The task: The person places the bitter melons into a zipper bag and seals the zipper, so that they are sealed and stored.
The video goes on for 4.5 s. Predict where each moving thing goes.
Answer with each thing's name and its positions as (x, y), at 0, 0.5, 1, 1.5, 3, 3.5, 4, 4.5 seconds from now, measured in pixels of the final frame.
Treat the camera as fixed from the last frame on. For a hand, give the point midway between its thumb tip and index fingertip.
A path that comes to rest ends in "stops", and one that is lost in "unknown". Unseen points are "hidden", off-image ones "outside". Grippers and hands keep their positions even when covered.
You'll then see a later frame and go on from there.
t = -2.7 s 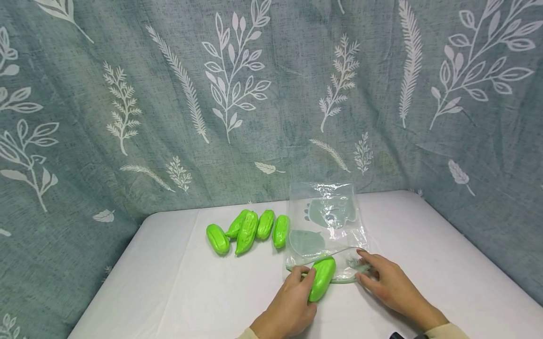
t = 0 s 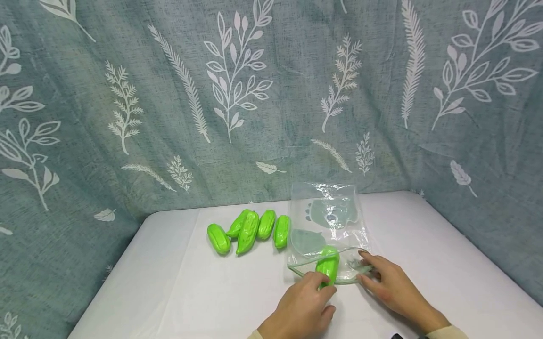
green bitter melon: (327, 267) (328, 263) (329, 261) (328, 260) (323, 254) (323, 253) (323, 250) (320, 246)
left hand: (337, 294) (341, 295) (343, 292) (342, 285) (346, 299) (344, 291) (341, 281) (339, 276)

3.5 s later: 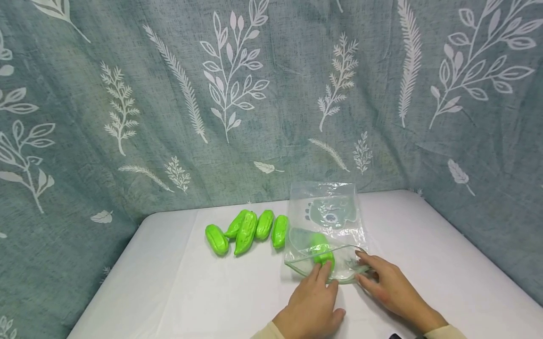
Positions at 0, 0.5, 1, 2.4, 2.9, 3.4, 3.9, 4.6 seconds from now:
green bitter melon: (322, 252) (321, 250) (318, 245) (316, 241) stops
left hand: (342, 291) (340, 281) (337, 276) (341, 285) (341, 282) (342, 281) (317, 261) (267, 238)

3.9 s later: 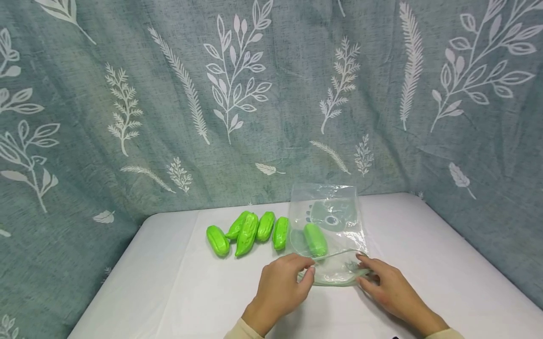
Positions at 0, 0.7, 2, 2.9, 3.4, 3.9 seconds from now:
left hand: (318, 263) (269, 239) (248, 234) (252, 232) stops

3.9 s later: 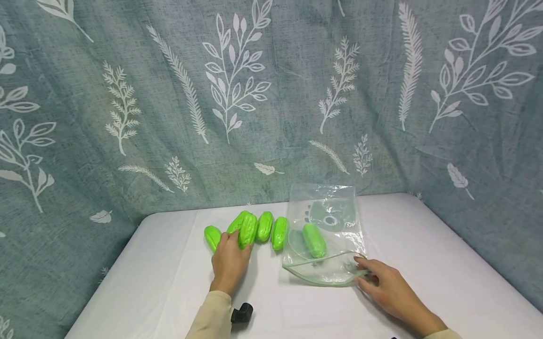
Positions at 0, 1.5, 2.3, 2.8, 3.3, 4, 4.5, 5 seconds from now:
green bitter melon: (247, 234) (251, 238) (260, 245) (263, 245) (264, 245) (269, 246) (273, 246) (287, 251)
left hand: (252, 235) (257, 238) (264, 240) (267, 241) (269, 238) (273, 243) (276, 244) (289, 251)

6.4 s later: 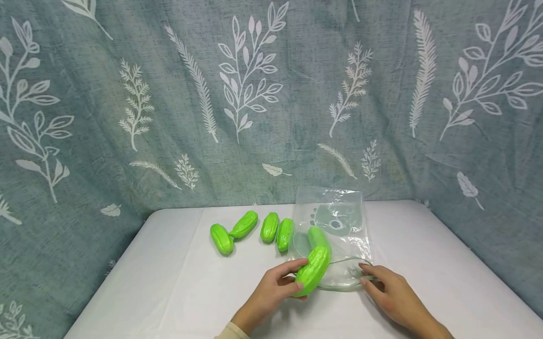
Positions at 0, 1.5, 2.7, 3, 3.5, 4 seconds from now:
green bitter melon: (312, 271) (318, 287) (322, 284) (324, 281) (326, 279) (327, 278)
left hand: (312, 269) (325, 285) (327, 284) (326, 281) (328, 281) (332, 292)

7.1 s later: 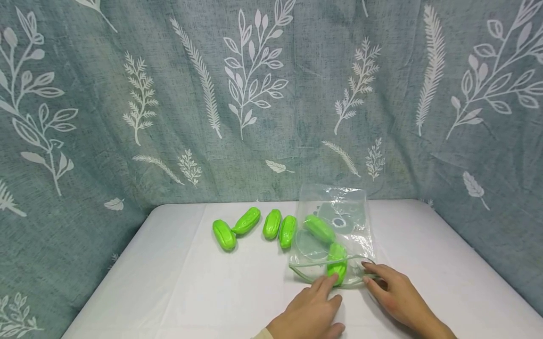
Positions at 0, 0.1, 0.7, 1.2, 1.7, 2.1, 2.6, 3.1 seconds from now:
green bitter melon: (337, 265) (337, 263) (338, 259) (337, 255) (335, 251) (333, 246) stops
left hand: (345, 306) (346, 306) (351, 303) (349, 292) (349, 286) (348, 284) (347, 283) (350, 292)

